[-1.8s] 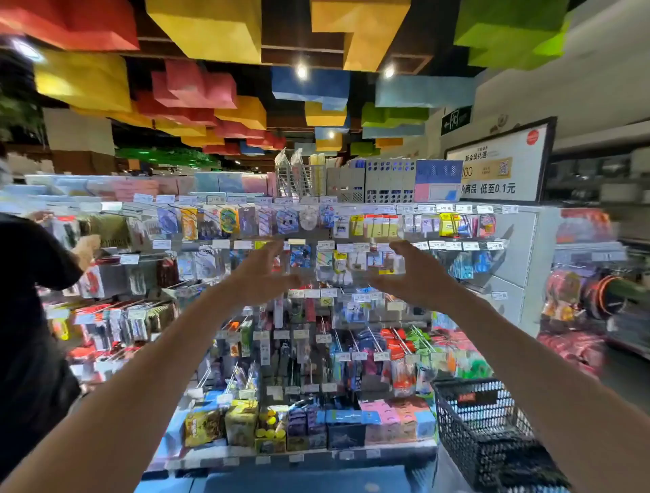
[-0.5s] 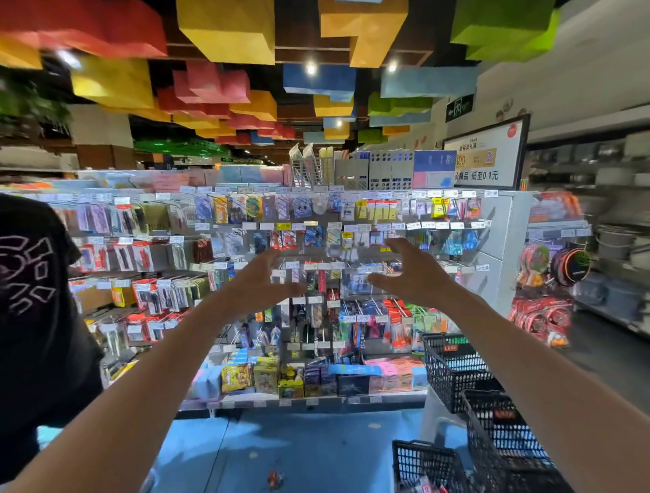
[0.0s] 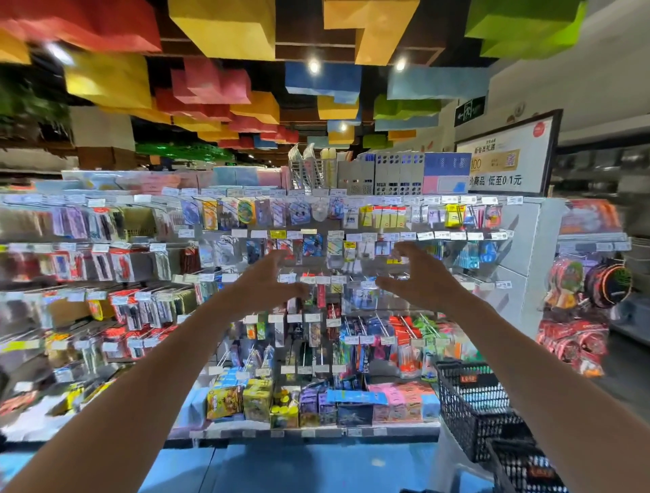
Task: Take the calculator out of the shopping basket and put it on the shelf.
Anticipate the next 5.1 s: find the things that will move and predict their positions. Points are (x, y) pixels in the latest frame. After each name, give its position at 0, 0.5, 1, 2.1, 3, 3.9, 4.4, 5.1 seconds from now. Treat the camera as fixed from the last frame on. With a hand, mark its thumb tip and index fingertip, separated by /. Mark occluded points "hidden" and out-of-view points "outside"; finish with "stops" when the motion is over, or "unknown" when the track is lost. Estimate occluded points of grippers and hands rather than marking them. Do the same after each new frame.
pink and white boxed calculators: hidden hidden hidden hidden hidden (421, 469) (421, 469) outside
left hand: (310, 288)/(288, 252) (311, 246)/(295, 226) (289, 229)/(283, 215) (324, 217)/(324, 211) (383, 235)/(386, 233) (438, 383)/(441, 386) (420, 475)/(429, 474) outside
right hand: (375, 281)/(395, 246) (353, 242)/(366, 219) (320, 229)/(331, 212) (343, 219)/(349, 215) (397, 238)/(404, 239) (448, 390)/(446, 396) (424, 490)/(430, 491) outside

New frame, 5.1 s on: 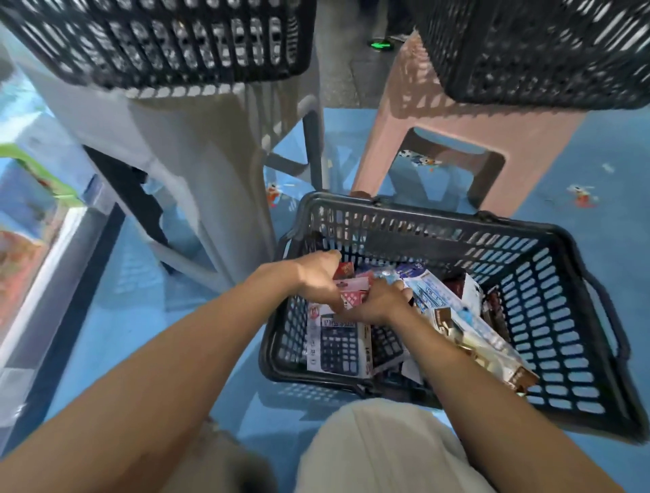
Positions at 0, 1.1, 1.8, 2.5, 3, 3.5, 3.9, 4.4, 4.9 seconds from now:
pink and white boxed calculators: (340, 330) (367, 259) hidden hidden hidden outside outside outside outside
left hand: (345, 311)/(338, 264) (361, 256)/(349, 234) unknown
right hand: (334, 315)/(365, 288) (373, 258)/(401, 226) unknown

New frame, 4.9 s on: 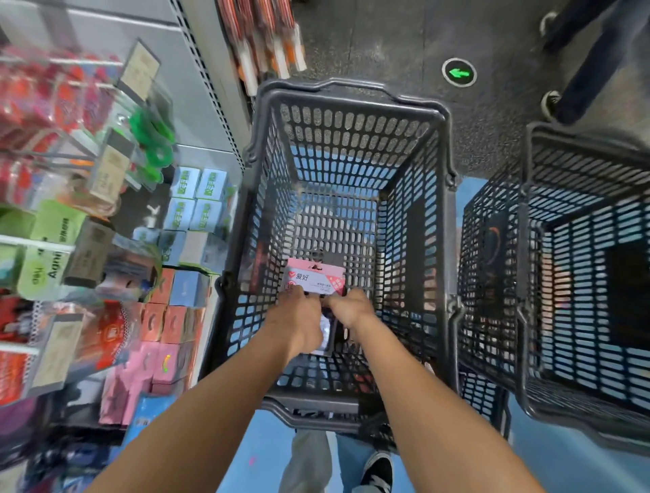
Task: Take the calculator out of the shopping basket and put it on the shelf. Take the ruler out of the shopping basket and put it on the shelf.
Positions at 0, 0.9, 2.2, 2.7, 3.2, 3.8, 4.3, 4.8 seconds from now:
pink and white boxed calculators: (314, 300) (315, 314) stops
purple-topped ruler packs: (453, 419) (453, 419) (421, 370) (427, 372) (429, 371) (415, 359) (416, 367) (460, 448)
left hand: (308, 325)/(309, 302) outside (407, 385)/(405, 388) (402, 384)/(400, 370) (434, 416)/(419, 362) (416, 390)/(405, 356) (406, 399)/(411, 392) outside
right hand: (328, 298)/(337, 301) (634, 490)/outside (420, 381)/(431, 370) (419, 386)/(430, 368) (418, 382)/(429, 363) (409, 379)/(418, 368) (403, 385)/(414, 371) (455, 480)/(466, 439)

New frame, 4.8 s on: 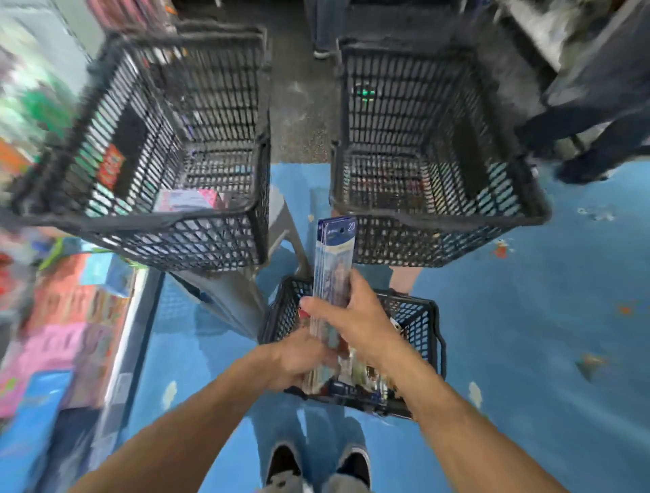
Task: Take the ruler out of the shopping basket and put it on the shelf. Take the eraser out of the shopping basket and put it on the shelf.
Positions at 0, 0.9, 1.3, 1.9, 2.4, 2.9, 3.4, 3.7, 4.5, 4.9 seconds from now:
purple-topped ruler packs: (329, 300) outside (225, 140) (253, 214) (250, 214) (239, 204) (236, 211) (236, 211) hidden hidden
left hand: (336, 370)/(353, 355) (198, 57)/(223, 32) (168, 149)/(163, 136) (217, 186)/(220, 177) (215, 182)/(224, 179) (202, 169)/(206, 169) (170, 100)/(179, 100) (251, 79)/(253, 76) (338, 332)/(336, 334) (338, 359)/(335, 345)
right hand: (305, 306)/(321, 275) outside (179, 122)/(218, 129) (235, 195)/(251, 199) (232, 197)/(254, 200) (208, 174)/(229, 173) (188, 96)/(194, 86) (257, 63)/(262, 57) (358, 349)/(372, 350) (356, 372)/(367, 347)

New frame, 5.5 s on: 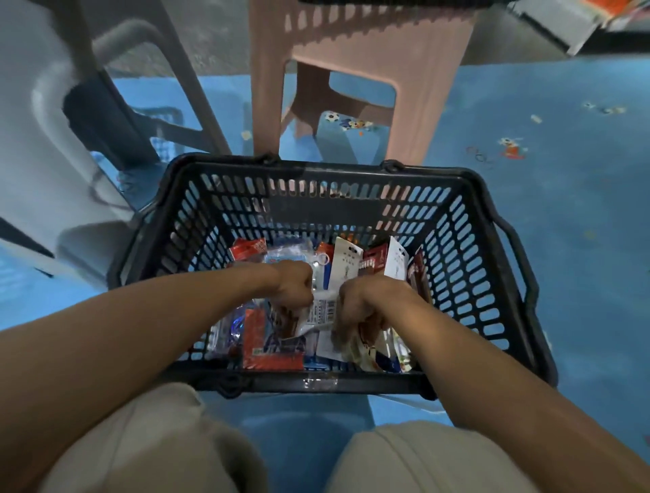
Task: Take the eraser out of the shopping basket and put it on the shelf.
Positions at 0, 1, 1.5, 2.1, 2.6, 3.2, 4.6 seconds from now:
yellow erasers in brown and white packets: (316, 312) (324, 251) (310, 241) (316, 247) (302, 238) (301, 220) hidden
left hand: (305, 295)/(302, 293) (323, 257)/(313, 229) (321, 224)/(277, 222) (309, 262)/(309, 246) (281, 232)/(273, 237) (312, 238)/(306, 219) unknown
right hand: (345, 346)/(351, 331) (325, 241)/(324, 241) (317, 220)/(319, 223) (331, 206)/(330, 209) (327, 202)/(339, 212) (299, 186)/(298, 184) unknown

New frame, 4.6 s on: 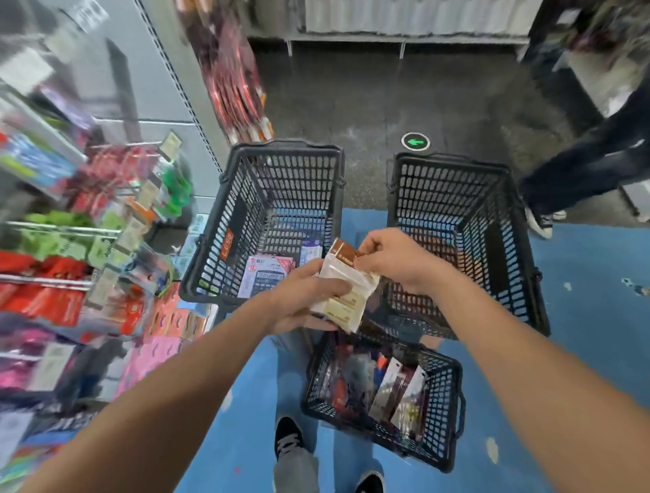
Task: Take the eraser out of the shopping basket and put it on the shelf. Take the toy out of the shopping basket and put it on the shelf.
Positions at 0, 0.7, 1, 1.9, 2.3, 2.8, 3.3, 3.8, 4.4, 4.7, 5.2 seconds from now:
yellow erasers in brown and white packets: (346, 286) (264, 215) (271, 224) (274, 232) (269, 231) (270, 229) (270, 229) (270, 229) hidden hidden hidden
left hand: (348, 292)/(348, 276) (264, 217)/(266, 216) (273, 226)/(275, 226) (269, 236)/(265, 237) (269, 240)/(265, 239) (266, 231)/(263, 222) (286, 229)/(287, 238) (374, 368)/(373, 367) (357, 393)/(347, 369) (348, 388)/(348, 382) (354, 369)/(355, 364)
right hand: (357, 266)/(363, 259) (257, 211)/(265, 218) (270, 230)/(270, 227) (275, 241)/(277, 244) (273, 241)/(277, 242) (281, 225)/(280, 227) (311, 212)/(313, 213) (380, 352)/(385, 358) (371, 392)/(375, 392) (367, 377)/(371, 376) (359, 373)/(361, 365)

